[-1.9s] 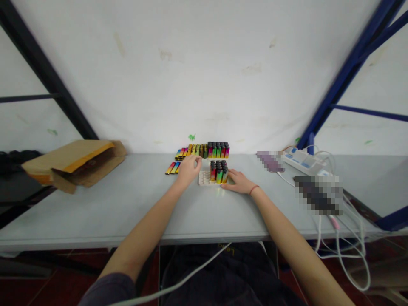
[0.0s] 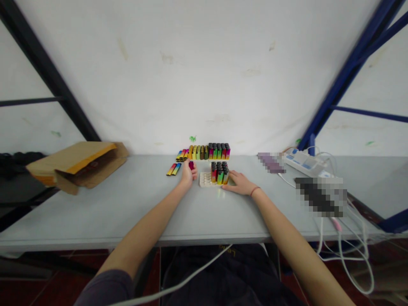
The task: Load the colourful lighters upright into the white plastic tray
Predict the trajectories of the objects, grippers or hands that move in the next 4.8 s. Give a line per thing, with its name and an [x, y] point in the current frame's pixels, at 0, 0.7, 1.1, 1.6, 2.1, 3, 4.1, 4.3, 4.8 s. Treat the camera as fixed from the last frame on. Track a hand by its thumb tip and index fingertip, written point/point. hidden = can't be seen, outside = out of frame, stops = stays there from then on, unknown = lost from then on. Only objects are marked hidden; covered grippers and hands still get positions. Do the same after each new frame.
magenta and yellow lighter: [192, 167] [191, 168] [191, 168] [198, 163] [212, 175] [214, 178] stops
blue and yellow lighter: [177, 169] [177, 169] [177, 169] [177, 169] [177, 169] [177, 169] [188, 167] stops
left hand: [190, 157]/[193, 166] [187, 156]/[192, 166] [189, 160]/[191, 166] [202, 158]/[202, 161] [219, 176]/[218, 174] [215, 172]/[213, 172] [185, 153]/[190, 162] [185, 151]/[191, 162] [186, 154]/[190, 166]

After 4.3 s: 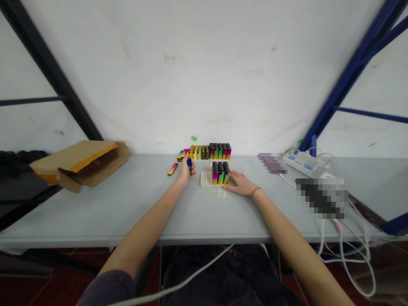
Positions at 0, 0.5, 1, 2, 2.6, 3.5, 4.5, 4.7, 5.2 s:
blue and yellow lighter: [190, 166] [190, 166] [190, 165] [206, 167] [209, 168] stops
red and yellow lighter: [173, 169] [173, 169] [173, 169] [173, 169] [173, 169] [189, 165] stops
left hand: [187, 151]/[192, 162] [188, 154]/[191, 166] [187, 157]/[191, 165] [210, 166]/[210, 163] [208, 167]/[211, 162] [184, 152]/[191, 161] [190, 157]/[192, 167] [188, 156]/[192, 166] [186, 156]/[190, 165]

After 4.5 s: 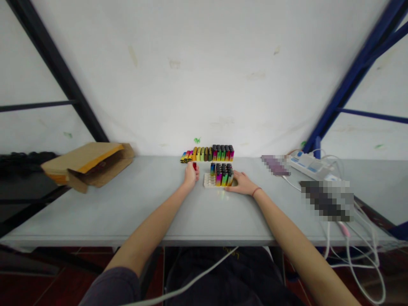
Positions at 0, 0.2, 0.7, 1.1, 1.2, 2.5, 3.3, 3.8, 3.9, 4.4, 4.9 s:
red and yellow lighter: [195, 167] [195, 167] [193, 167] [196, 166] [198, 163] [215, 169] stops
magenta and yellow lighter: hidden hidden hidden hidden hidden hidden hidden hidden hidden [179, 160] [189, 173]
blue and yellow lighter: hidden hidden hidden hidden hidden hidden [175, 154] [168, 156] [167, 156] [164, 159] [173, 170]
left hand: [193, 158]/[195, 168] [191, 157]/[195, 168] [190, 158]/[193, 167] [193, 155]/[196, 161] [199, 156]/[200, 158] [189, 160]/[191, 154] [188, 163]/[187, 158] [182, 163]/[184, 159] [182, 164]/[182, 160] [180, 164]/[181, 159] [190, 180]/[190, 171]

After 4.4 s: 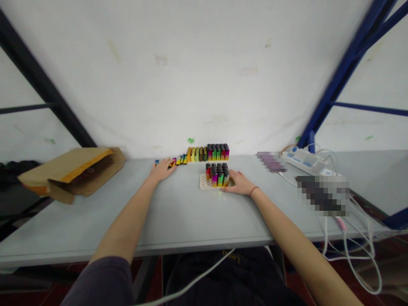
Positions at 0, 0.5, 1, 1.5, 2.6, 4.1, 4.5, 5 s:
white plastic tray: [214, 184] [214, 184] [214, 184] [215, 184] [222, 182] stops
magenta and yellow lighter: [173, 162] [185, 175] [189, 170] [196, 166] [200, 175] [203, 171] [212, 167] [217, 172]
blue and yellow lighter: [156, 162] [165, 174] [169, 175] stops
left hand: [175, 166]/[175, 161] [186, 182]/[186, 172] [193, 170]/[189, 169] [193, 166]/[195, 171] [197, 159]/[202, 170] [204, 162]/[205, 166] [214, 163]/[213, 161] [220, 173]/[220, 168]
right hand: [221, 190]/[220, 173] [221, 190]/[220, 173] [221, 189]/[220, 173] [222, 190]/[220, 175] [230, 189]/[228, 177] stops

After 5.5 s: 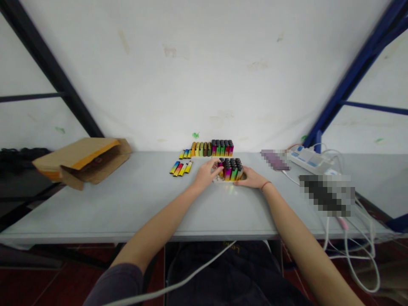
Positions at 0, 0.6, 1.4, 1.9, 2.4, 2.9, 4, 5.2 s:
silver and yellow lighter: [188, 167] [195, 165] [203, 163] [203, 166] [201, 166] [199, 166] [221, 170] [221, 171]
silver and yellow lighter: [183, 170] [183, 170] [183, 170] [183, 170] [183, 170] [183, 170] [183, 170] [196, 167]
left hand: [222, 168]/[221, 164] [203, 159]/[203, 155] [209, 163]/[206, 163] [201, 157]/[203, 167] [197, 158]/[202, 167] [196, 160]/[200, 166] [223, 168]/[225, 165] [200, 167]/[198, 170]

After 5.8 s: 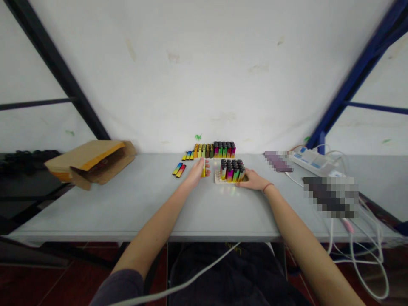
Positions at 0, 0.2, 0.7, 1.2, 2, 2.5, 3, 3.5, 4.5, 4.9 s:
silver and yellow lighter: [204, 167] [203, 167] [200, 168] [200, 167] [210, 164] [219, 174] [223, 175] stops
red and yellow lighter: [181, 171] [181, 171] [181, 171] [181, 171] [181, 171] [181, 171] [181, 171] [187, 170] [200, 167] [200, 168]
left hand: [205, 155]/[207, 162] [201, 152]/[205, 162] [198, 159]/[201, 167] [196, 160]/[201, 167] [216, 162]/[215, 166] [227, 176]/[227, 172] [228, 177]/[225, 172] [191, 165]/[192, 166] [195, 153]/[203, 162] [197, 154]/[202, 167]

